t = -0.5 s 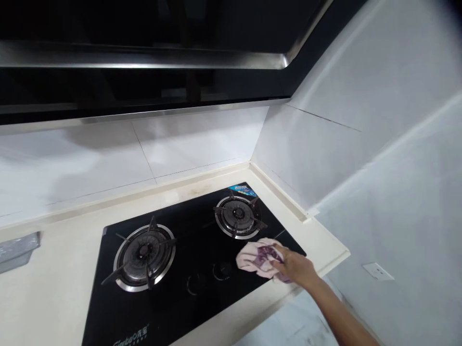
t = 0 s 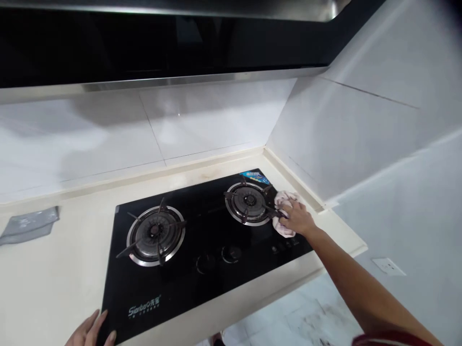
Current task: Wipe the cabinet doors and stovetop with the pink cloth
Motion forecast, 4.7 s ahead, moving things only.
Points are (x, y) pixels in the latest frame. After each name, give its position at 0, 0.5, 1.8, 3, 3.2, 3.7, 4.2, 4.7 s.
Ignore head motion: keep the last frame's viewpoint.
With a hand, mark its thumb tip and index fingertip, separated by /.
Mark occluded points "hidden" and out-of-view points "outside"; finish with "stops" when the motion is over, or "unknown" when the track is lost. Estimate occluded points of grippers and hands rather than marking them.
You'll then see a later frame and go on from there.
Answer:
pink cloth with purple print: (287, 213) hidden (124, 321) outside (72, 284) (77, 335) outside outside

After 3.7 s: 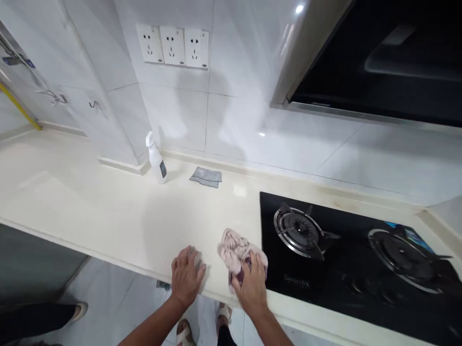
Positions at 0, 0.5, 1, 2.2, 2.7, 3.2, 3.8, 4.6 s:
pink cloth with purple print: (240, 257) (214, 289) (229, 276) (317, 295) (213, 261) (230, 189) (220, 215) (167, 246)
left hand: (201, 265)/(198, 254) (187, 271)/(187, 259) (162, 267)/(160, 256) (176, 264)/(177, 255) (163, 247)/(163, 240) (162, 252)/(162, 243) (162, 251)/(163, 243) (157, 256)/(151, 239)

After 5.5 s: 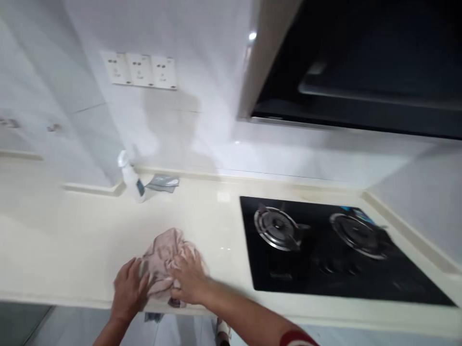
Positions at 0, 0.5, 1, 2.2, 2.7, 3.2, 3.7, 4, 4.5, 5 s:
pink cloth with purple print: (167, 266) (169, 269) (172, 272) (280, 281) (329, 280) (321, 213) (315, 252) (275, 271) (310, 279) (319, 294)

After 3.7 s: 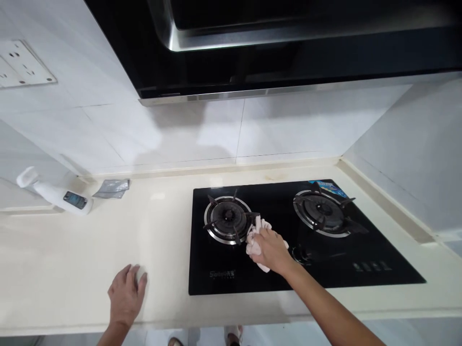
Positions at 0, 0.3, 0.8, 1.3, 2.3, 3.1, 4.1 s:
pink cloth with purple print: (261, 242) (212, 272) (249, 274) (258, 289) (214, 292) (304, 297) (303, 282)
left hand: (142, 275)/(138, 268) (147, 273)/(143, 265) (274, 321)/(268, 275) (280, 331)/(270, 290) (228, 311)/(224, 292) (313, 302)/(303, 285) (252, 284)/(253, 273)
right hand: (253, 256)/(254, 241) (205, 299)/(208, 272) (262, 302)/(262, 283) (261, 314)/(267, 287) (229, 318)/(229, 290) (312, 313)/(299, 281) (302, 274)/(299, 266)

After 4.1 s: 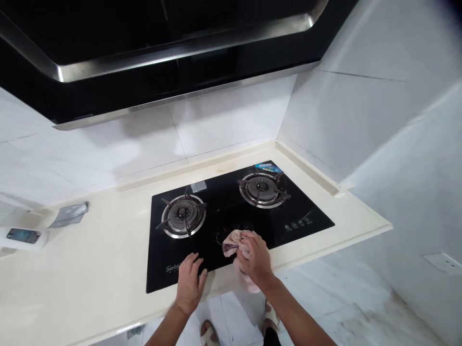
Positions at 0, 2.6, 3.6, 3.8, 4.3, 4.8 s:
pink cloth with purple print: (242, 256) (359, 222) (286, 285) (289, 259) (279, 254) (290, 218)
left hand: (204, 270)/(203, 261) (219, 265)/(217, 258) (285, 287)/(268, 252) (280, 254)/(264, 238) (295, 263)/(293, 245) (314, 229)/(306, 216)
right hand: (240, 249)/(239, 243) (366, 205)/(375, 200) (283, 245)/(272, 247) (314, 230)/(307, 230) (305, 256)/(296, 251) (332, 250)/(325, 249)

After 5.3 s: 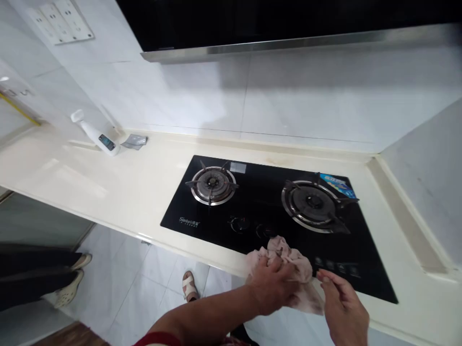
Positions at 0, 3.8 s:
pink cloth with purple print: (287, 272) (92, 214)
left hand: (298, 299)/(298, 286) (96, 217)/(94, 214)
right hand: (322, 278)/(319, 273) (208, 248)/(213, 245)

